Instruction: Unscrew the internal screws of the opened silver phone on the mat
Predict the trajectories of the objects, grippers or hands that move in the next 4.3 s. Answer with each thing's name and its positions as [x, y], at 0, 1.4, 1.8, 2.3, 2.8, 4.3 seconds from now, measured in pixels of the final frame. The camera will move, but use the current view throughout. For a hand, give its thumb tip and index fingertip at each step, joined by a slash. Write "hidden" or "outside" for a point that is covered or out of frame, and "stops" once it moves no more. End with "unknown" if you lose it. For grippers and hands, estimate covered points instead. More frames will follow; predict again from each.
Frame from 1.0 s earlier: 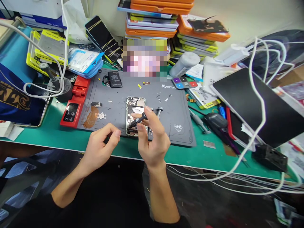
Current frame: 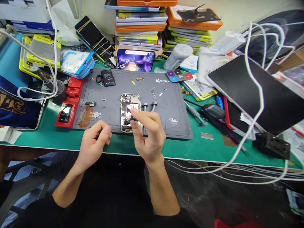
gray precision screwdriver: [133, 117] [162, 112] hidden hidden hidden [154, 113]
gray precision screwdriver: [153, 109] [153, 109] [149, 114] [142, 111] [144, 110] [150, 125]
left hand: [109, 126]/[108, 139] [109, 125]/[109, 137] [106, 125]/[107, 137] [105, 126]/[106, 128] [106, 124]/[106, 123] [120, 125]/[120, 126]
right hand: [133, 122]/[132, 110] [161, 110]/[162, 103] [151, 108]/[149, 112] [141, 108]/[144, 114] [141, 109]/[142, 114] [143, 124]/[155, 107]

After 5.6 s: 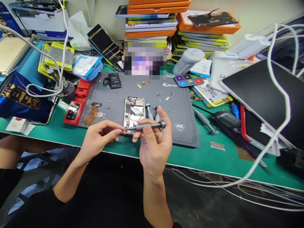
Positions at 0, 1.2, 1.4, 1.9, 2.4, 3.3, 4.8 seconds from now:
gray precision screwdriver: [149, 126] [150, 128] [150, 127] [150, 127] [149, 127] [143, 128] [134, 128]
left hand: [122, 130]/[124, 129] [122, 130]/[125, 128] [122, 130]/[125, 127] [121, 130]/[126, 127] [121, 130]/[126, 129] [108, 120]/[113, 121] [95, 117]/[96, 113]
right hand: [146, 125]/[156, 110] [146, 128]/[160, 111] [147, 128]/[160, 111] [146, 129]/[159, 110] [146, 129]/[157, 110] [132, 130]/[151, 122] [139, 129]/[138, 118]

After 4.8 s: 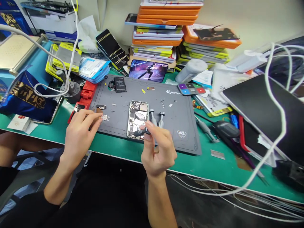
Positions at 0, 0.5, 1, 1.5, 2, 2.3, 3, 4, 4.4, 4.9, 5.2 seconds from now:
gray precision screwdriver: [142, 132] [147, 131] [149, 131] [150, 132] [151, 132] [150, 132] [155, 131] [187, 134] [185, 134] [136, 126] [133, 124]
small black and silver phone component: [101, 107] [99, 106] [109, 111] [122, 127] [121, 128] [121, 128] [123, 128] hidden hidden hidden hidden
left hand: [100, 119]/[101, 115] [100, 106]/[101, 101] [109, 112]/[108, 111] [123, 121]/[121, 122] [117, 118]/[121, 115] [117, 118]/[118, 117] [124, 130]/[123, 125] [137, 140]/[141, 136] [141, 143]/[143, 137] [136, 146]/[140, 137] [133, 146]/[139, 139]
right hand: [146, 134]/[148, 123] [145, 134]/[151, 125] [146, 134]/[155, 125] [146, 134]/[160, 125] [147, 135]/[161, 128] [147, 134]/[160, 126] [156, 133]/[172, 122] [198, 134]/[209, 127] [197, 133]/[208, 125] [140, 133]/[138, 129] [138, 132]/[134, 128]

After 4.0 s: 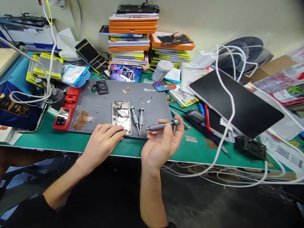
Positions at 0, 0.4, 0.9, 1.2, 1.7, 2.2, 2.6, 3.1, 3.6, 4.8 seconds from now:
gray precision screwdriver: [161, 126] [159, 126] [118, 124] [116, 123] [121, 124] [146, 126] [138, 125] stops
left hand: [122, 137]/[125, 133] [125, 140]/[127, 134] [122, 143]/[125, 134] [120, 143]/[124, 136] [120, 141]/[125, 133] [122, 138]/[125, 132] stops
right hand: [168, 124]/[176, 117] [167, 123]/[174, 116] [121, 130]/[119, 126] [120, 130]/[116, 127] [124, 128]/[122, 124] [153, 120]/[157, 110] [143, 120]/[144, 111] [148, 120]/[148, 112] [144, 121]/[146, 111] [144, 121]/[145, 112]

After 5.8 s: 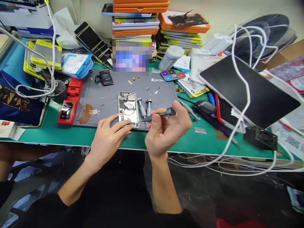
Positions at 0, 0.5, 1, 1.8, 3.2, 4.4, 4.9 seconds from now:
gray precision screwdriver: [158, 116] [151, 114] [147, 113] [151, 113] [152, 115] [149, 116] [148, 116]
right hand: [154, 118]/[174, 103] [147, 116]/[159, 102] [146, 116]/[153, 101] [150, 116]/[153, 103] [145, 118]/[158, 100] stops

